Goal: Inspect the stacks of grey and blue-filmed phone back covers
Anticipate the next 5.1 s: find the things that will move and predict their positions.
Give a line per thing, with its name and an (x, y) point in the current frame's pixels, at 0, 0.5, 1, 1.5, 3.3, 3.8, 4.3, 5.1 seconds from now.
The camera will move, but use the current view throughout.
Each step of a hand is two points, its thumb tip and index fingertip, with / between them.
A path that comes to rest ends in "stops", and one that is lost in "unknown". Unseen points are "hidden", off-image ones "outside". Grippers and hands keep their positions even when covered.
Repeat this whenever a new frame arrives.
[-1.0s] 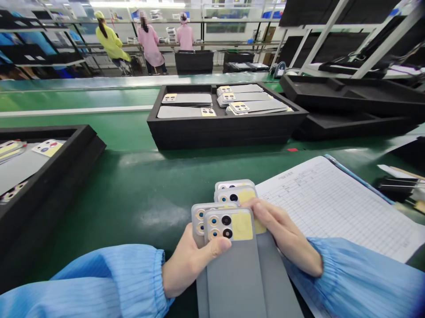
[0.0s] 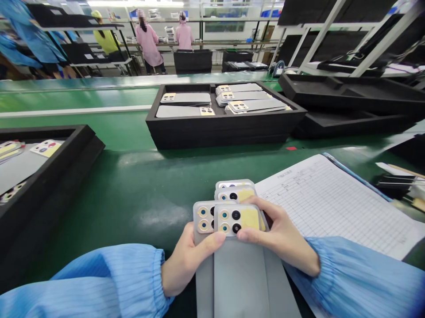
stack of grey and blue-filmed phone back covers: (242, 256) (249, 247) (244, 256) (244, 262) (247, 267) (235, 213) (219, 218) (157, 168)
left hand: (224, 231)/(234, 220) (216, 232)/(217, 224) (231, 241)/(238, 244) (237, 250)/(239, 247) (227, 265)/(225, 242) (233, 243)/(217, 218) (228, 244)/(198, 168) (143, 150)/(129, 125)
right hand: (237, 233)/(238, 215) (266, 192)/(264, 178) (250, 212)/(246, 203) (239, 241)/(243, 216) (239, 242)/(244, 218) unknown

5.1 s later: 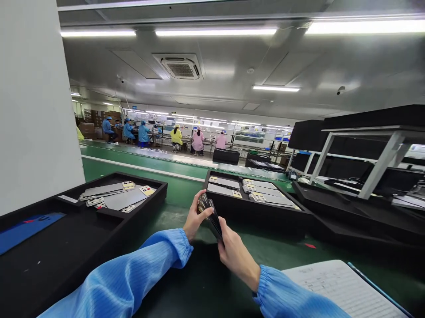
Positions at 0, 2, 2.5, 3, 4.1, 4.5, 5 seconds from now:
stack of grey and blue-filmed phone back covers: (211, 219) (218, 229) (217, 230) (216, 231) (217, 230) (216, 231) (217, 226)
loose pile of grey phone back covers: (121, 197) hidden hidden hidden hidden (138, 196) (139, 196)

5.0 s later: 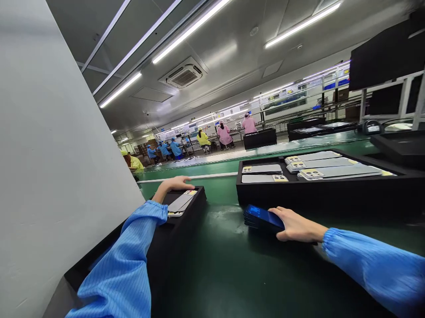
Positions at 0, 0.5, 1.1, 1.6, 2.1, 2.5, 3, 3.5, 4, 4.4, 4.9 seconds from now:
stack of grey and blue-filmed phone back covers: (264, 219) (321, 250) (325, 258) (321, 254) (314, 255) (323, 281) (368, 289) (312, 243) (320, 258) (301, 298) (314, 310)
left hand: (197, 179)/(198, 177) (295, 203)/(312, 215) (326, 262)/(359, 278) (319, 257)/(347, 271) (328, 293)/(323, 227) (335, 314)/(318, 230) outside/(327, 228) (354, 269)/(300, 213) (314, 251)/(323, 235) (293, 288)/(323, 281) (305, 297)/(340, 309)
right hand: (278, 237)/(267, 215) (328, 259)/(323, 252) (361, 275)/(360, 279) (364, 271)/(359, 279) (338, 287)/(315, 281) (320, 308)/(304, 251) unknown

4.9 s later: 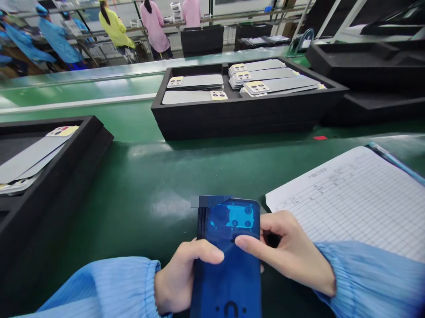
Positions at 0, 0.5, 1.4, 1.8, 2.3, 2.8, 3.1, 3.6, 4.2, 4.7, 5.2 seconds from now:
stack of grey and blue-filmed phone back covers: (228, 261) (227, 267) (228, 266) (227, 263) (228, 265) (250, 261) (246, 244) (232, 247) (231, 257) (238, 237) (235, 250)
left hand: (221, 254)/(251, 248) (211, 237)/(249, 243) (210, 245)/(249, 242) (209, 244)/(246, 243) (207, 246)/(242, 246) (209, 249)/(241, 249) (211, 246)/(235, 234) (216, 228)/(222, 202) (222, 232)/(230, 214) (207, 231)/(233, 224) (221, 237)/(229, 210)
right hand: (236, 239)/(270, 257) (236, 243)/(270, 257) (235, 245)/(264, 255) (234, 241)/(261, 255) (234, 256)/(257, 257) (262, 218)/(268, 226) (292, 189)/(307, 146) (255, 211)/(226, 212) (232, 236)/(227, 225) (278, 190)/(276, 167) (256, 214)/(240, 202)

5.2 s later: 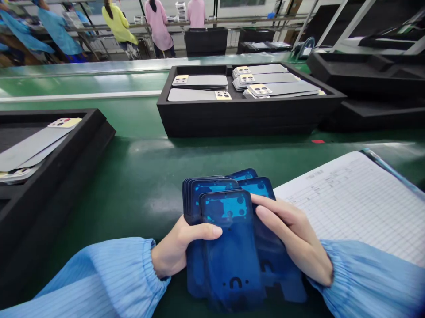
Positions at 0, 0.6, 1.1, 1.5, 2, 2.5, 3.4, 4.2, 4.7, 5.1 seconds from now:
stack of grey and blue-filmed phone back covers: (236, 243) (236, 246) (239, 238) (260, 221) (238, 244) (254, 222) (238, 236) (252, 216) (237, 234) (240, 230)
left hand: (223, 231)/(231, 206) (216, 229)/(228, 209) (216, 226)/(228, 209) (211, 223)/(222, 210) (218, 223)/(226, 200) (208, 216)/(232, 209) (227, 223)/(226, 193) (215, 220)/(229, 207) (225, 221)/(224, 192) (214, 219)/(227, 207)
right hand: (257, 210)/(242, 198) (237, 228)/(235, 211) (248, 211)/(245, 199) (295, 177)/(301, 146) (258, 205)/(230, 210) (276, 191)/(267, 183) (243, 220)/(238, 203) (284, 186)/(294, 151) (255, 215)/(242, 202) (254, 210)/(252, 198)

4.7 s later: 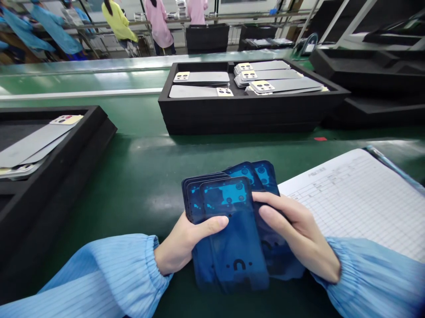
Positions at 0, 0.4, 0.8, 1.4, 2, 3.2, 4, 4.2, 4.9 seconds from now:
stack of grey and blue-filmed phone back covers: (239, 230) (242, 225) (265, 206) (242, 230) (265, 213) (250, 223) (243, 229) (243, 234) (274, 217)
left hand: (227, 216)/(226, 189) (216, 215)/(229, 203) (218, 214)/(227, 205) (227, 214)/(223, 185) (220, 213)/(237, 207) (213, 212)/(224, 203) (229, 217)/(226, 192) (235, 225)/(235, 204) (217, 211)/(226, 217)
right hand: (257, 211)/(244, 198) (256, 205)/(254, 194) (294, 177)/(302, 145) (245, 219)/(244, 200) (285, 184)/(288, 158) (258, 205)/(257, 194) (261, 202)/(246, 178) (246, 221)/(243, 188) (290, 180)/(291, 149)

